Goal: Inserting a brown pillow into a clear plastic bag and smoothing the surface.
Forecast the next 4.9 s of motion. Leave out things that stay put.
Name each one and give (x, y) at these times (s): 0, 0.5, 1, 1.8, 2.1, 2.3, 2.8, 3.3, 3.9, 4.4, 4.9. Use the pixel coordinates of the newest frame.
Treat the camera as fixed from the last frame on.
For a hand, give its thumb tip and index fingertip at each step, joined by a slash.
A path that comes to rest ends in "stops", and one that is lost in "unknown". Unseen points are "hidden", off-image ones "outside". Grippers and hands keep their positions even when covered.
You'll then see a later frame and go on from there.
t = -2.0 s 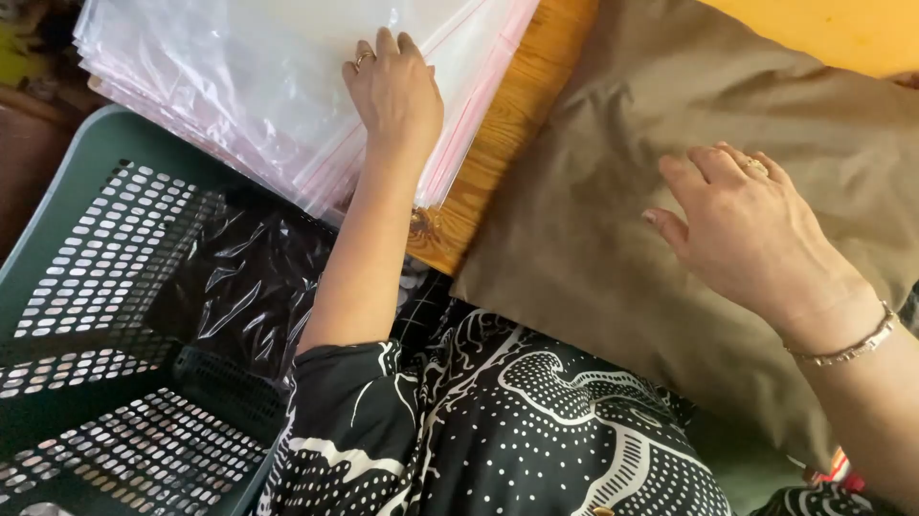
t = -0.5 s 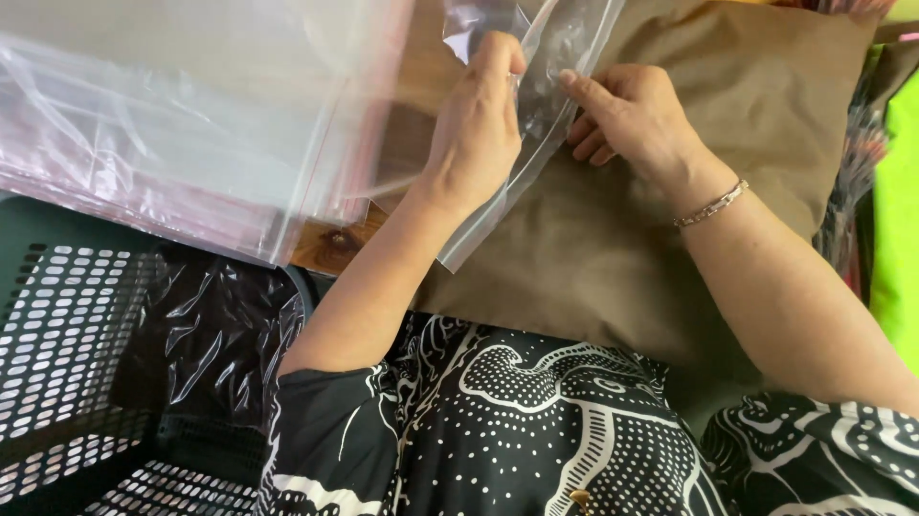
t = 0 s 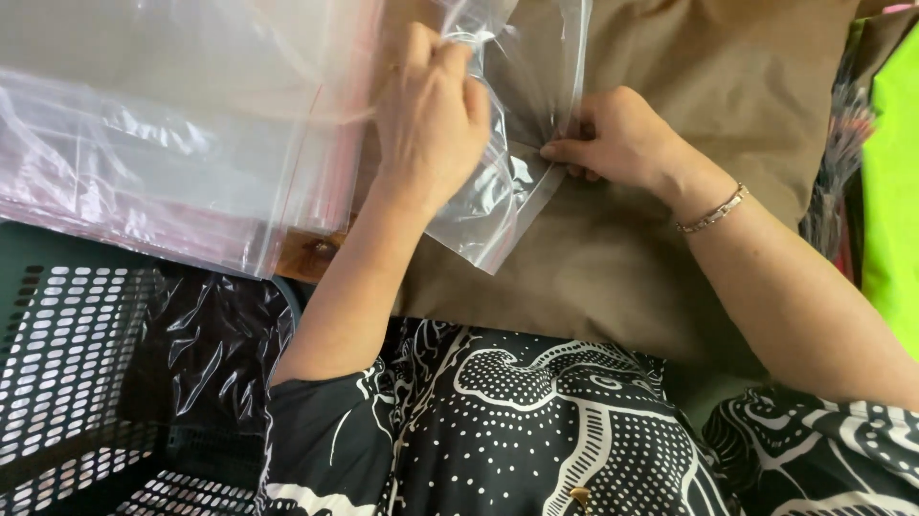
brown pillow: (617, 186) (619, 177) (617, 187) (614, 207) (689, 169) (739, 168) (688, 203) (677, 235) (671, 176) (675, 165) (672, 154)
clear plastic zip bag: (388, 100) (394, 108) (396, 111) (356, 115) (347, 112) (369, 115) (365, 127) (375, 123) (414, 111) (410, 92) (398, 86)
left hand: (467, 86)/(466, 70) (548, 157)/(532, 99) (560, 179)/(534, 99) (497, 124)/(481, 61) (470, 87)/(466, 48) (474, 114)/(512, 48) (470, 122)/(506, 47) (494, 116)/(549, 12) (573, 170)/(633, 81) (512, 190)/(559, 134) (502, 220)/(589, 132)
right hand: (547, 153)/(564, 160) (653, 69)/(677, 18) unknown

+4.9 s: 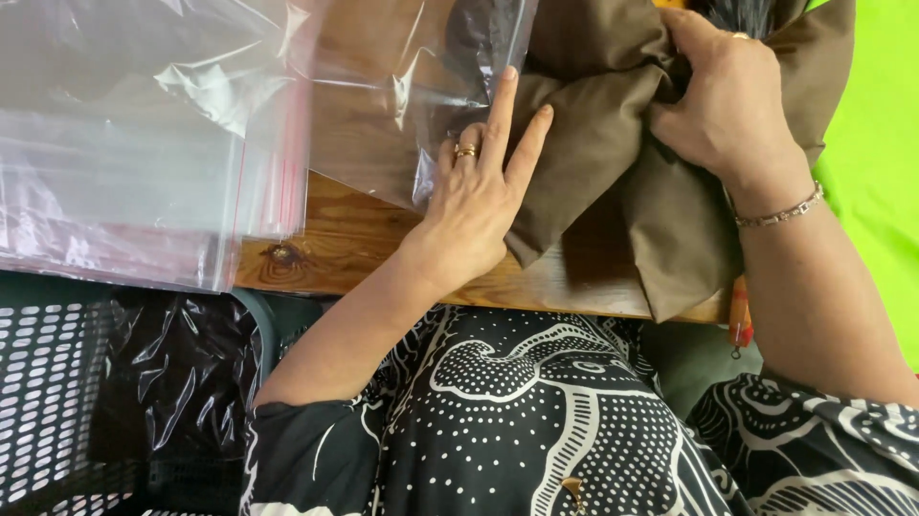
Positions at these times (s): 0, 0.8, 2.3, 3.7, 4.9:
brown pillow: (632, 129) (625, 146) (644, 132) (595, 145) (577, 145)
clear plastic zip bag: (345, 79) (319, 89) (414, 71) (348, 81) (340, 104)
left hand: (466, 210)/(544, 110) (469, 157)/(461, 62) (639, 163)/(620, 68) (559, 93)/(534, 15) (537, 32)/outside
right hand: (668, 104)/(653, 23) (593, 154)/(592, 80) (628, 137)/(617, 143) (681, 114)/(734, 37) (698, 199)/(667, 217)

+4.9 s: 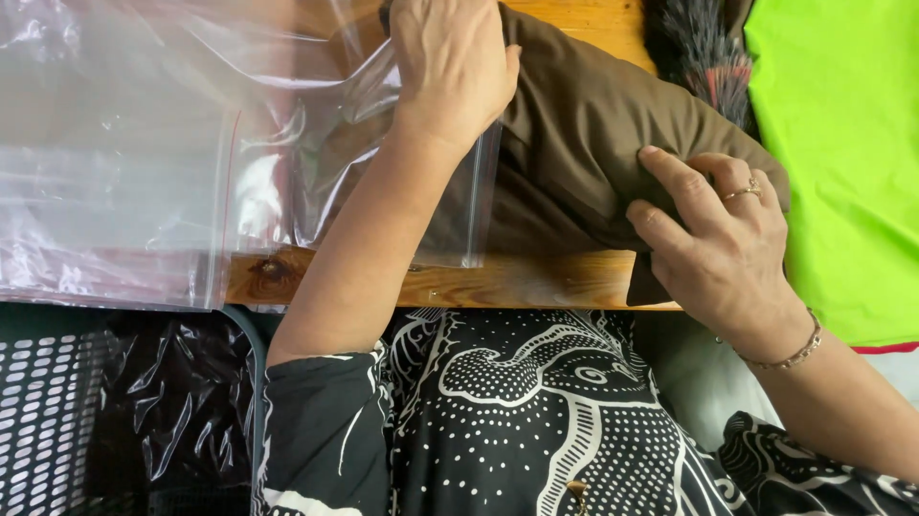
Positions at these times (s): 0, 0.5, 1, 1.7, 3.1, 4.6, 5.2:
brown pillow: (553, 151) (534, 165) (547, 156) (563, 128) (602, 121) (557, 136) (553, 127)
clear plastic zip bag: (323, 122) (360, 91) (333, 115) (373, 85) (422, 86) (399, 123) (391, 128)
left hand: (512, 45)/(486, 11) (566, 48)/(571, 65) (501, 58)/(515, 56) (602, 70)/(592, 39) (570, 148)/(545, 131) (636, 139)/(614, 38) (620, 53)/outside
right hand: (674, 197)/(645, 217) (652, 226)/(620, 199) (684, 218)/(641, 211) (688, 187)/(714, 144) (757, 160)/(786, 117) (660, 167)/(617, 166) (686, 158)/(661, 140)

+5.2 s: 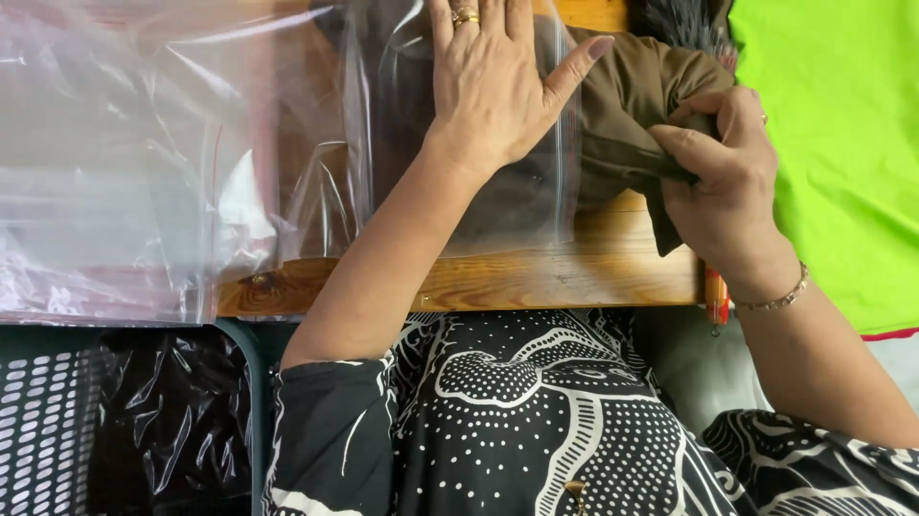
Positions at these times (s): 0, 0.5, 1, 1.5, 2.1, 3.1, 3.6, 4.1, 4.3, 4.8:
brown pillow: (538, 122) (471, 121) (401, 126) (541, 107) (453, 114) (426, 118) (422, 115) (450, 114) (465, 129) (444, 135)
clear plastic zip bag: (373, 129) (377, 126) (379, 131) (506, 106) (474, 121) (469, 119) (464, 115) (484, 121) (500, 128) (472, 141)
left hand: (602, 44)/outside (620, 61)/outside (672, 71)/outside (657, 93)/outside (686, 150)/(637, 31) (607, 87)/(586, 4) (563, 61)/outside (586, 78)/outside (626, 133)/(595, 47) (633, 151)/(615, 71)
right hand: (674, 149)/(648, 131) (589, 151)/(662, 9) (558, 130)/(571, 112) (681, 125)/(687, 59) (713, 94)/(676, 81) (679, 43)/(560, 61) (654, 131)/(635, 150) (714, 234)/(685, 222) (795, 166)/(735, 171) (733, 82)/(612, 70)

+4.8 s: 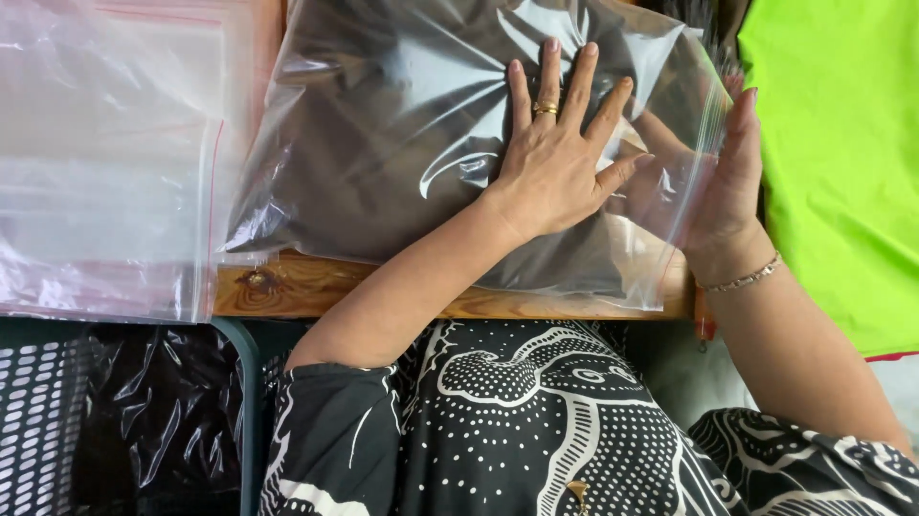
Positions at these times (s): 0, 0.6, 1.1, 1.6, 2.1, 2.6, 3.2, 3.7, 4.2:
brown pillow: (452, 136) (438, 132) (420, 141) (415, 144) (425, 132) (418, 129) (411, 118) stops
clear plastic zip bag: (481, 143) (481, 139) (449, 147) (451, 151) (460, 139) (446, 136) (432, 125) (438, 126) (428, 124)
left hand: (641, 159)/(626, 78) (597, 154)/(593, 44) (614, 85)/(585, 6) (638, 100)/(661, 27) (550, 83)/outside (548, 101)/outside (528, 112)/(485, 32) (585, 154)/(561, 55) (617, 167)/(601, 72)
right hand: (750, 97)/(625, 78) (732, 44)/(663, 57) (624, 114)/(586, 63) (653, 67)/(594, 43) (699, 74)/(698, 102) (620, 124)/(613, 119) (619, 129)/(601, 140) (603, 228)/(574, 210) (615, 158)/(525, 149)

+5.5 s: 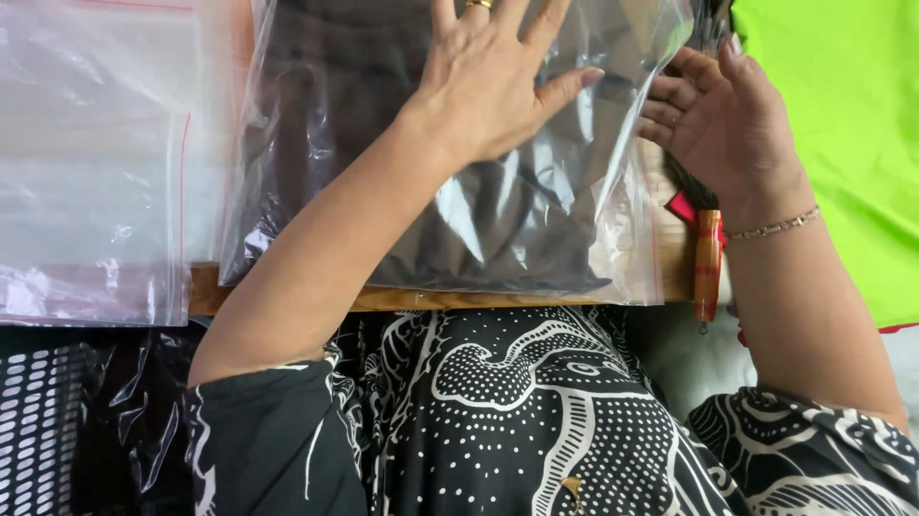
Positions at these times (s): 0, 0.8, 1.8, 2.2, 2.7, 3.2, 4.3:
clear plastic zip bag: (459, 136) (459, 143) (462, 145) (461, 143) (452, 143) (442, 145) (442, 140)
left hand: (597, 68)/outside (583, 74)/outside (570, 83)/(560, 9) (578, 92)/(559, 9) (577, 103)/(557, 11) (520, 115)/(479, 32) (407, 40)/outside
right hand: (727, 48)/(658, 62) (571, 9)/outside (570, 96)/(566, 96) (620, 77)/outside (616, 123)/(607, 63) (595, 140)/(577, 86) (599, 149)/(572, 93)

